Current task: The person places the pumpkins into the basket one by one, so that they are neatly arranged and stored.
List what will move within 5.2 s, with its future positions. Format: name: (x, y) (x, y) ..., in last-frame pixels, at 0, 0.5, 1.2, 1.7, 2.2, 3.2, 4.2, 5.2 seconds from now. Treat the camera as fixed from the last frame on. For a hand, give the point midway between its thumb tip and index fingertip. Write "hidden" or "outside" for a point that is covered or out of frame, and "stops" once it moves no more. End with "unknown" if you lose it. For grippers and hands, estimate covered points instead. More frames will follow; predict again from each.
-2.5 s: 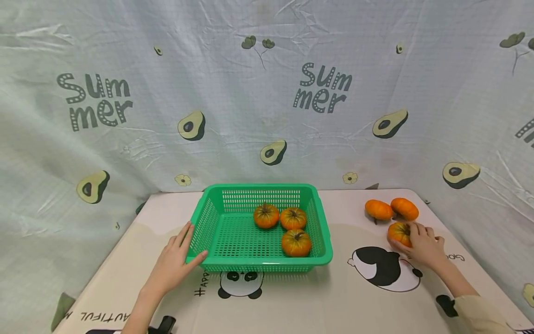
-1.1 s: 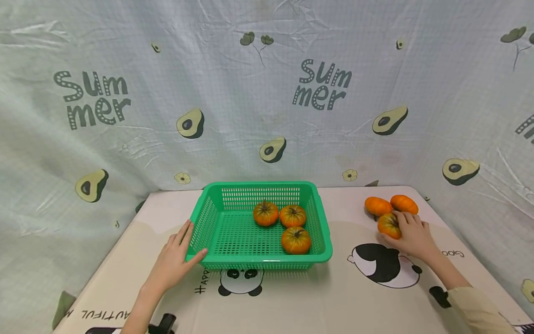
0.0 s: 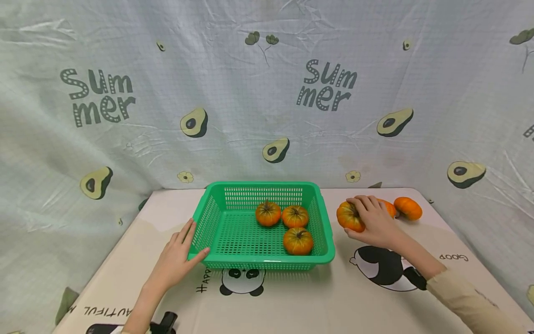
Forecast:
small orange pumpkin: (350, 216) (322, 217) (283, 225) (268, 230) (269, 232) (269, 237) stops
right hand: (342, 215) (311, 217) (272, 225) (259, 233) (260, 234) (264, 230) (301, 230) (362, 214)

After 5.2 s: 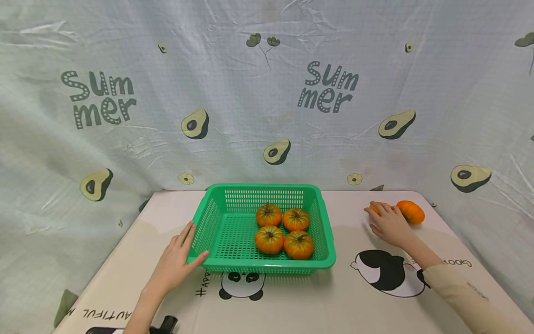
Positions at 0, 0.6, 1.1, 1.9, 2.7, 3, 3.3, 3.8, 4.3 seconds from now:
small orange pumpkin: (380, 210) (381, 211) (380, 211) (382, 211) (382, 214) (380, 215) (379, 216) (363, 212) (346, 204)
right hand: (363, 218) (371, 212) (370, 217) (371, 216) (373, 217) (371, 216) (370, 214) (355, 211) (338, 202)

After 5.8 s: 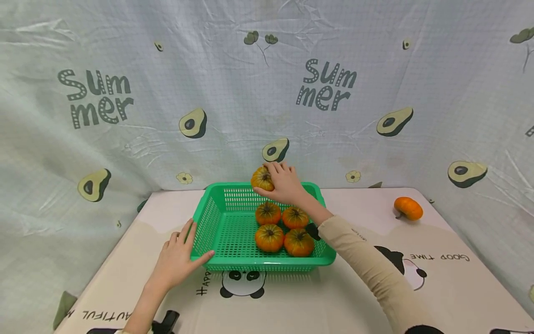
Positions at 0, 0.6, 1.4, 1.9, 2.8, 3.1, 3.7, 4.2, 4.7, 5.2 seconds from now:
small orange pumpkin: (264, 180) (247, 195) (243, 211) (242, 215) stops
right hand: (255, 176) (238, 191) (233, 210) (233, 213) (237, 211) (237, 202) (272, 191) (311, 201) (353, 210) (387, 210)

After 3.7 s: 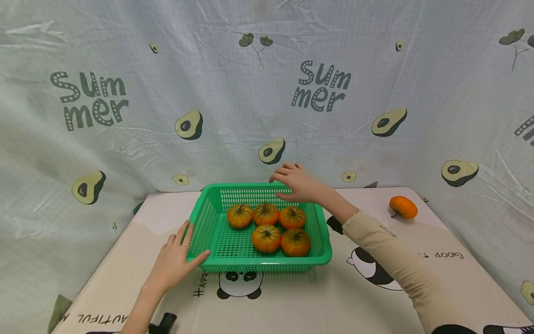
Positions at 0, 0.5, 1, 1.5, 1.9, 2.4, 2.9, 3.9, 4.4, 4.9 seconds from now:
small orange pumpkin: (403, 207) (403, 207) (403, 207) (402, 206) (401, 206) (401, 205) (405, 207) (406, 213) (397, 212) (381, 209)
right hand: (269, 191) (307, 201) (349, 209) (382, 209) (391, 209) (394, 210) (398, 212) (398, 213) (388, 211) (371, 208)

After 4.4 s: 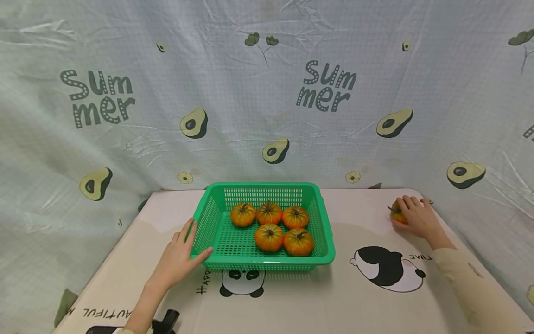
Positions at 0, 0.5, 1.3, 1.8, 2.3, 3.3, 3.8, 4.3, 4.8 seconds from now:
small orange pumpkin: (401, 213) (384, 210) (349, 201) (319, 200) (282, 198) (240, 211) (239, 221) (237, 234) (239, 236)
right hand: (392, 212) (375, 209) (339, 200) (309, 201) (272, 200) (229, 210) (229, 221) (228, 233) (229, 236)

